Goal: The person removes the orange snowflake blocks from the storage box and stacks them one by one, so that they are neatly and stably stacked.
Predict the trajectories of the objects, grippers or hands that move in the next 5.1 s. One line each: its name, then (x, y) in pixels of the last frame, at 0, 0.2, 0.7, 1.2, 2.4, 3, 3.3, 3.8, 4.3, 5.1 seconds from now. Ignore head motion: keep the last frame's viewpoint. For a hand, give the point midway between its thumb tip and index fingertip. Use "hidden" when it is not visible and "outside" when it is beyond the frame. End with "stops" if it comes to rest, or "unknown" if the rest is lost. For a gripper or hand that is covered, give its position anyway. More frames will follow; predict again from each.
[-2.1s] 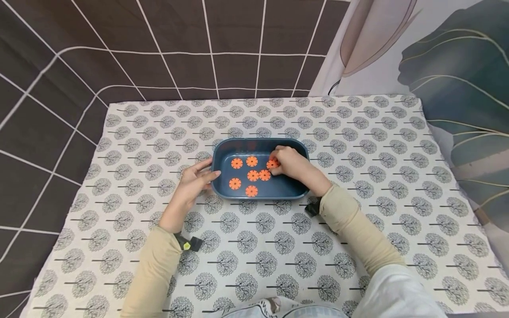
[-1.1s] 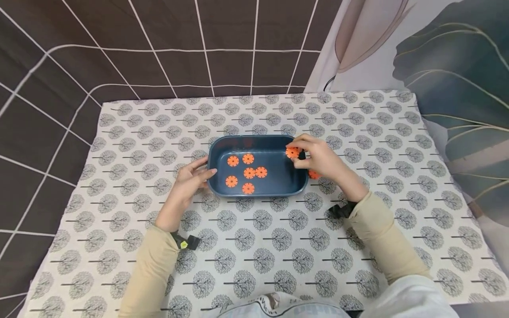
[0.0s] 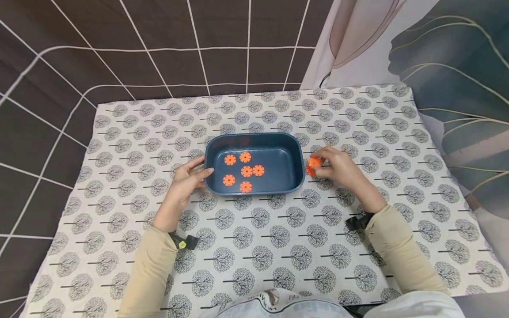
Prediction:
right hand: (316, 164) (316, 165) (314, 169) (313, 170) (319, 162) (299, 147) (287, 149) (273, 160) (260, 168) (258, 172)

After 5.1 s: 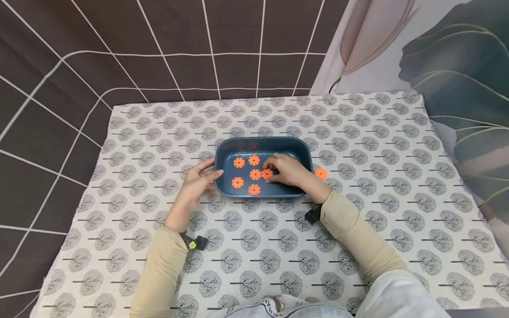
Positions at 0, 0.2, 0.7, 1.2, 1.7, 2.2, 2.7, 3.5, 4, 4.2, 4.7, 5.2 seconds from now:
orange snowflake block: (267, 174) (268, 174) (269, 175) (269, 175) (272, 168) (300, 154) (316, 154) (324, 166) (322, 170) stops
right hand: (267, 175) (268, 175) (267, 176) (268, 175) (272, 170) (300, 155) (316, 154) (324, 167) (323, 172) stops

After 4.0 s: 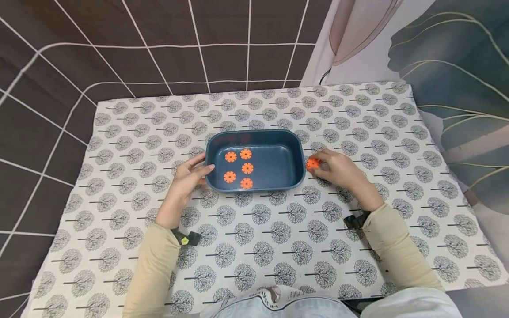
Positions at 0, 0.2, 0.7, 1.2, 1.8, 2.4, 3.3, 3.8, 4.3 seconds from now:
right hand: (314, 164) (314, 165) (313, 166) (314, 165) (316, 155) (301, 145) (255, 172) (249, 182) (247, 184)

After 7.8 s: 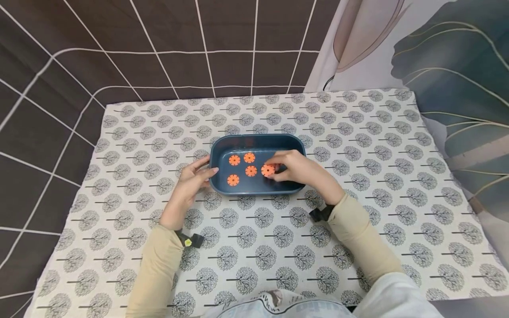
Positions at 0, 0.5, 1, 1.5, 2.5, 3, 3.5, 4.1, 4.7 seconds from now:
orange snowflake block: (268, 170) (292, 163) (311, 158) (319, 162) (316, 167) stops
right hand: (270, 172) (296, 164) (315, 161) (323, 164) (320, 170) (319, 168) (323, 159) (308, 151) (266, 161)

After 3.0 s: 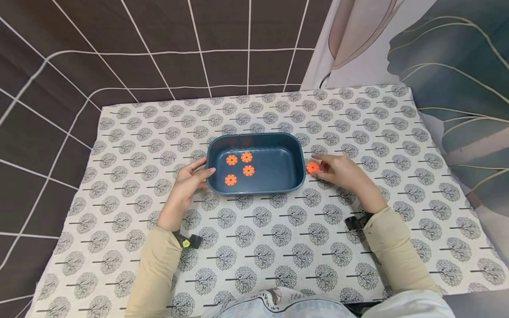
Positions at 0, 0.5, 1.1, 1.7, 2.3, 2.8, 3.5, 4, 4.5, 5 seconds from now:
right hand: (316, 166) (320, 157) (304, 149) (262, 160) (246, 171) (246, 172) stops

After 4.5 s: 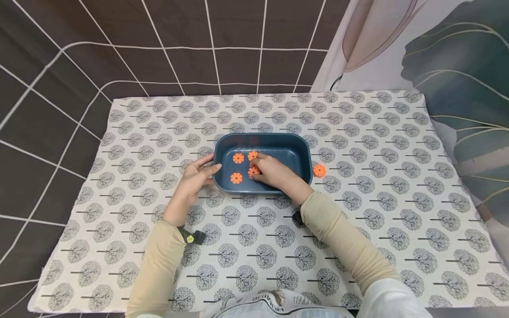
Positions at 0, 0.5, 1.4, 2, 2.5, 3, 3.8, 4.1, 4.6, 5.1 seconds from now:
orange snowflake block: (254, 172) (254, 172) (252, 172) (254, 173) (265, 165) (281, 163) (311, 160) (310, 159) (316, 157) (327, 164)
right hand: (252, 172) (253, 175) (253, 177) (256, 178) (264, 168) (281, 166) (313, 160) (313, 159) (320, 157) (332, 164)

